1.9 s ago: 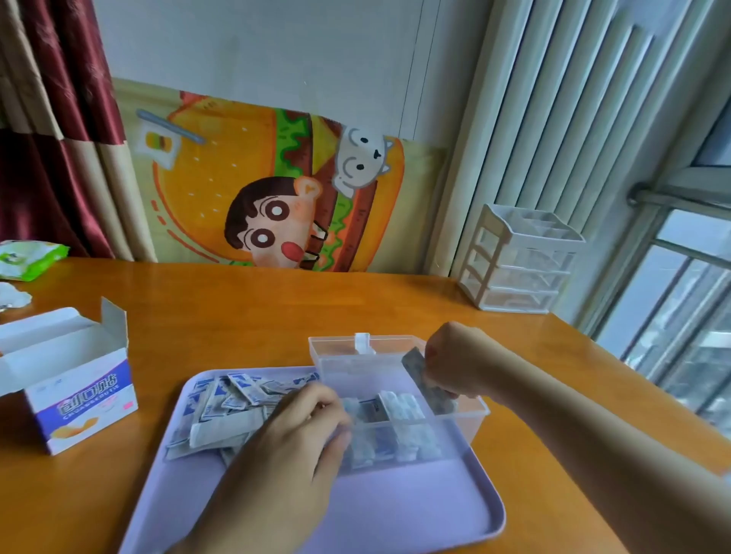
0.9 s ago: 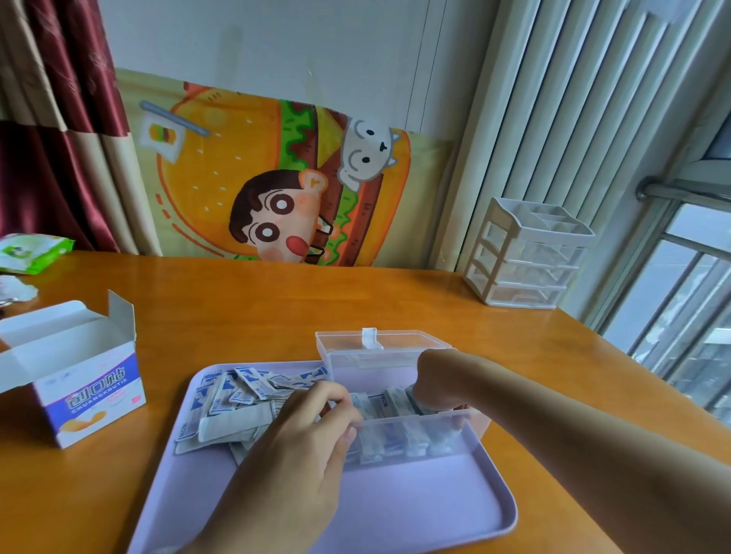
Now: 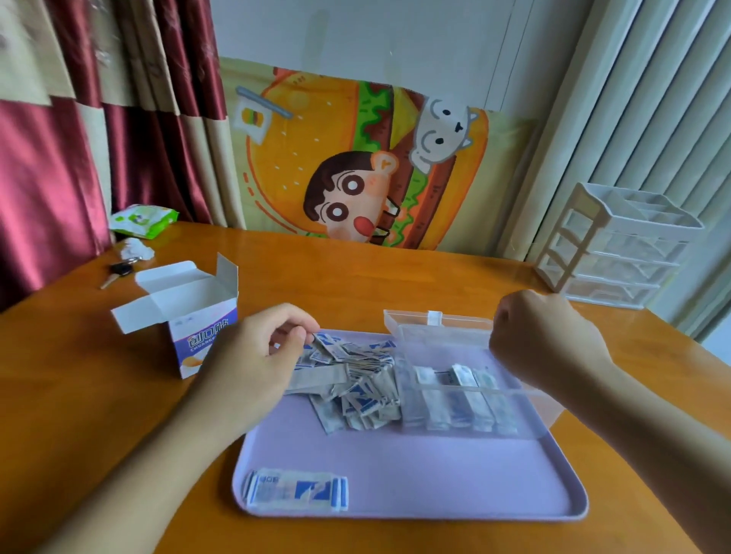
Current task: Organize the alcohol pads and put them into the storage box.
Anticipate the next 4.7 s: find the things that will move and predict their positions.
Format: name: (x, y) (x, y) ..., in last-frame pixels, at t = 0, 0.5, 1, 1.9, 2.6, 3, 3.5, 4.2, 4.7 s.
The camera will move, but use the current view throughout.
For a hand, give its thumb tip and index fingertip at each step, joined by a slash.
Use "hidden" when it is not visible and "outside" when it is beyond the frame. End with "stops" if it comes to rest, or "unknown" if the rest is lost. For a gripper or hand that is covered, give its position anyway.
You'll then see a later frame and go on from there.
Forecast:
bundle of white-blue pad packets: (297, 491) (267, 493) (263, 491) (294, 341) stops
left hand: (299, 328)/(319, 335) (265, 352)/(282, 357) (259, 354)/(276, 357) (289, 351)/(294, 360) (282, 347)/(300, 344) (285, 350)/(303, 342) (284, 352)/(299, 342) (283, 352)/(290, 342) (279, 343)/(297, 348)
right hand: (524, 335)/(514, 342) (288, 477)/(288, 448) (289, 479)/(295, 483) (310, 346)/(313, 354) (307, 351)/(299, 366) (299, 349)/(296, 366) (293, 350)/(297, 372) (304, 353)/(305, 372) (310, 352)/(306, 368)

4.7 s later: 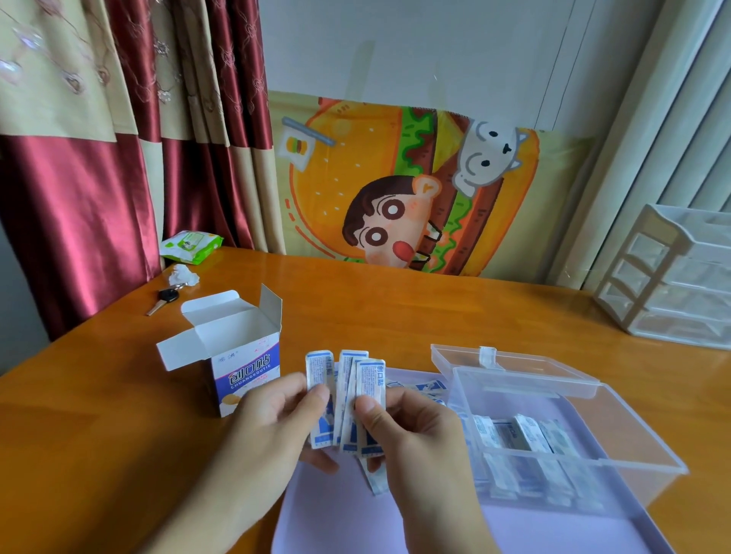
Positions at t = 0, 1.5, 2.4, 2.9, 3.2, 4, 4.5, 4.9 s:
bundle of white-blue pad packets: (347, 402) (283, 380) (280, 373) (303, 387) (308, 390) (314, 392) (334, 383) (331, 376)
single white-blue pad packet: hidden (328, 396) (336, 366) (336, 399) (345, 399) hidden hidden hidden
left hand: (325, 388)/(344, 394) (290, 368)/(308, 371) (283, 361)/(299, 351) (329, 391)/(333, 405) (346, 392)/(347, 394) (338, 382)/(333, 405) (313, 380)/(335, 385) (320, 376)/(333, 389)
right hand: (359, 401)/(356, 421) (368, 380)/(366, 386) (346, 375)/(336, 383) (325, 394)/(335, 397) (350, 393)/(346, 395) (330, 407)/(336, 413) (361, 385)/(351, 403) (363, 384)/(354, 405)

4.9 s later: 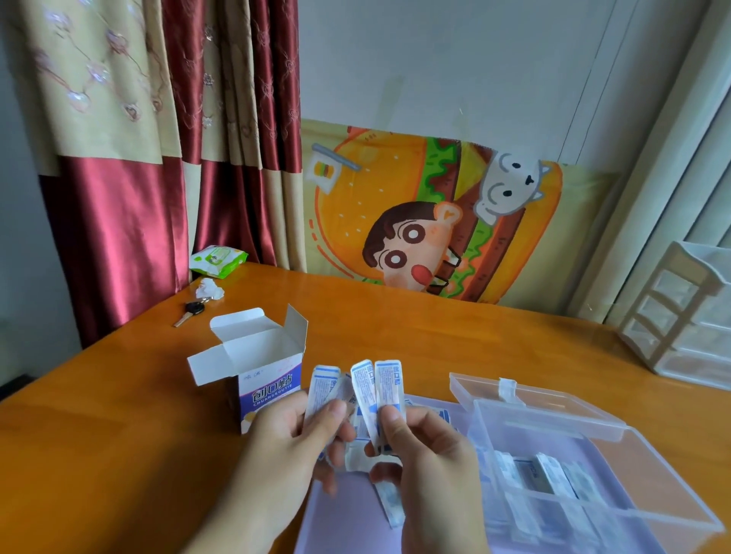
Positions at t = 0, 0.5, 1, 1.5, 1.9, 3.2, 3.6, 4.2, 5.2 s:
bundle of white-blue pad packets: (354, 402) (360, 406) (352, 404) (352, 413) (341, 412) hidden (280, 396) (284, 397) (286, 399)
left hand: (344, 401)/(355, 415) (331, 397)/(346, 400) (328, 397)/(330, 386) (356, 400)/(364, 386) (349, 417)/(369, 413) unknown
right hand: (385, 412)/(376, 433) (398, 408)/(387, 429) (390, 409)/(378, 424) (366, 417)/(370, 449) (355, 439)/(342, 431) (313, 454)/(323, 485) (374, 406)/(369, 407) (347, 410)/(356, 411) (350, 423)/(352, 411)

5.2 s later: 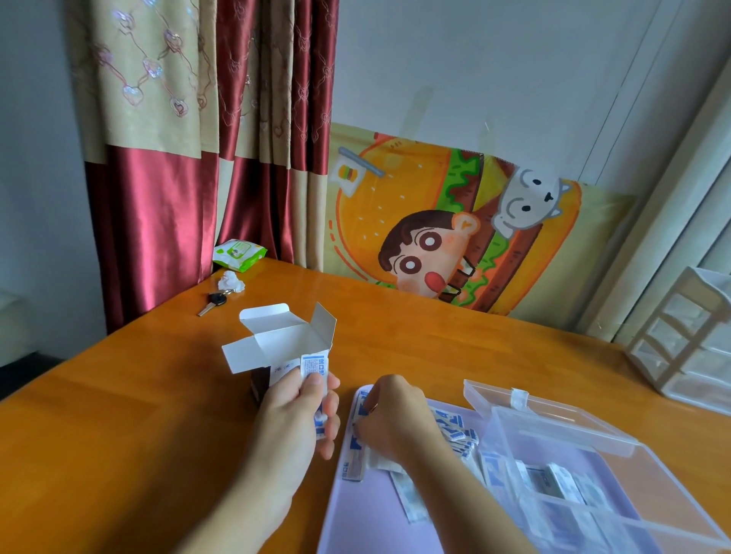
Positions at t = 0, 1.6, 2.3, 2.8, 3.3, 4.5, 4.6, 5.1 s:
bundle of white-blue pad packets: (315, 393) (327, 399) (315, 394) (335, 400) (329, 404) (377, 436) (372, 434) (369, 432)
single white-blue pad packet: hidden (390, 416) (365, 411) (376, 381) hidden hidden hidden hidden
left hand: (318, 373)/(335, 385) (344, 380)/(358, 391) (322, 374)/(338, 387) (354, 369)/(368, 385) (343, 385)/(366, 398) (378, 413)/(392, 410) (377, 414)/(383, 402) (376, 407)/(379, 397)
right hand: (370, 420)/(371, 409) (351, 463)/(353, 481) (370, 410)/(361, 378) (391, 406)/(394, 411) (352, 448)/(358, 465) (392, 417)/(394, 427) stops

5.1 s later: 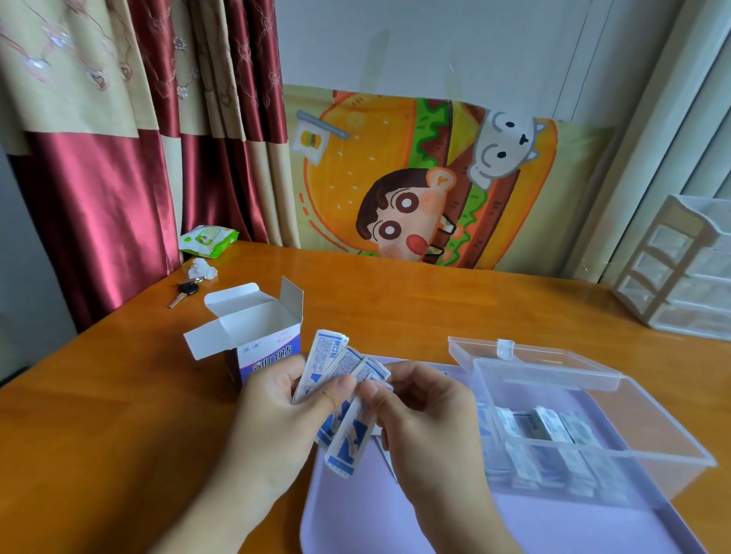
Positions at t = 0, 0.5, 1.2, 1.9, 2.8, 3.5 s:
bundle of white-blue pad packets: (342, 400) (350, 402) (344, 401) (350, 403) (346, 401) (287, 369)
left hand: (346, 374)/(351, 364) (353, 375)/(361, 377) (353, 385)/(354, 373) (343, 364)/(359, 382) (345, 371)/(348, 375) (297, 357)/(312, 372)
right hand: (364, 385)/(366, 390) (371, 382)/(376, 377) (366, 390)/(367, 388) (362, 389)/(365, 398) (363, 388)/(364, 396) (389, 374)/(376, 362)

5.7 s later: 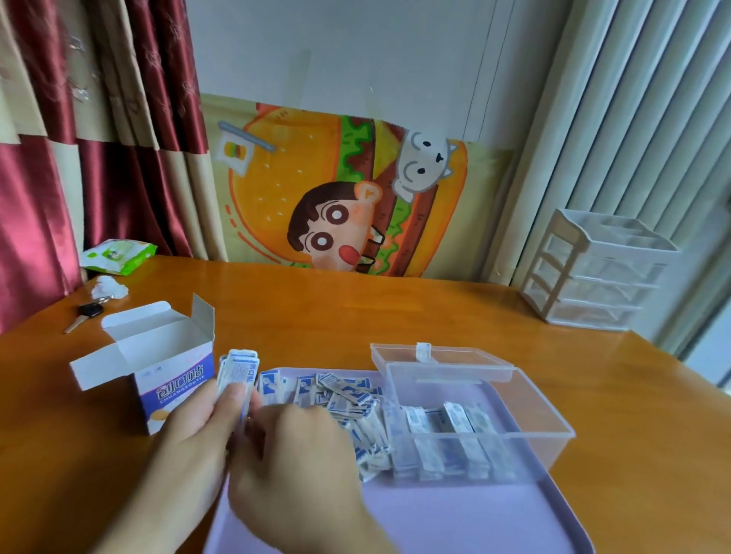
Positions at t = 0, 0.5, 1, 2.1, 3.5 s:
bundle of white-blue pad packets: (236, 388) (300, 408) (376, 398) (391, 349) (404, 407)
right hand: (236, 413)/(260, 433) (318, 413)/(289, 381) (379, 378)/(390, 393) (405, 353)/(409, 366) (415, 399)/(425, 402)

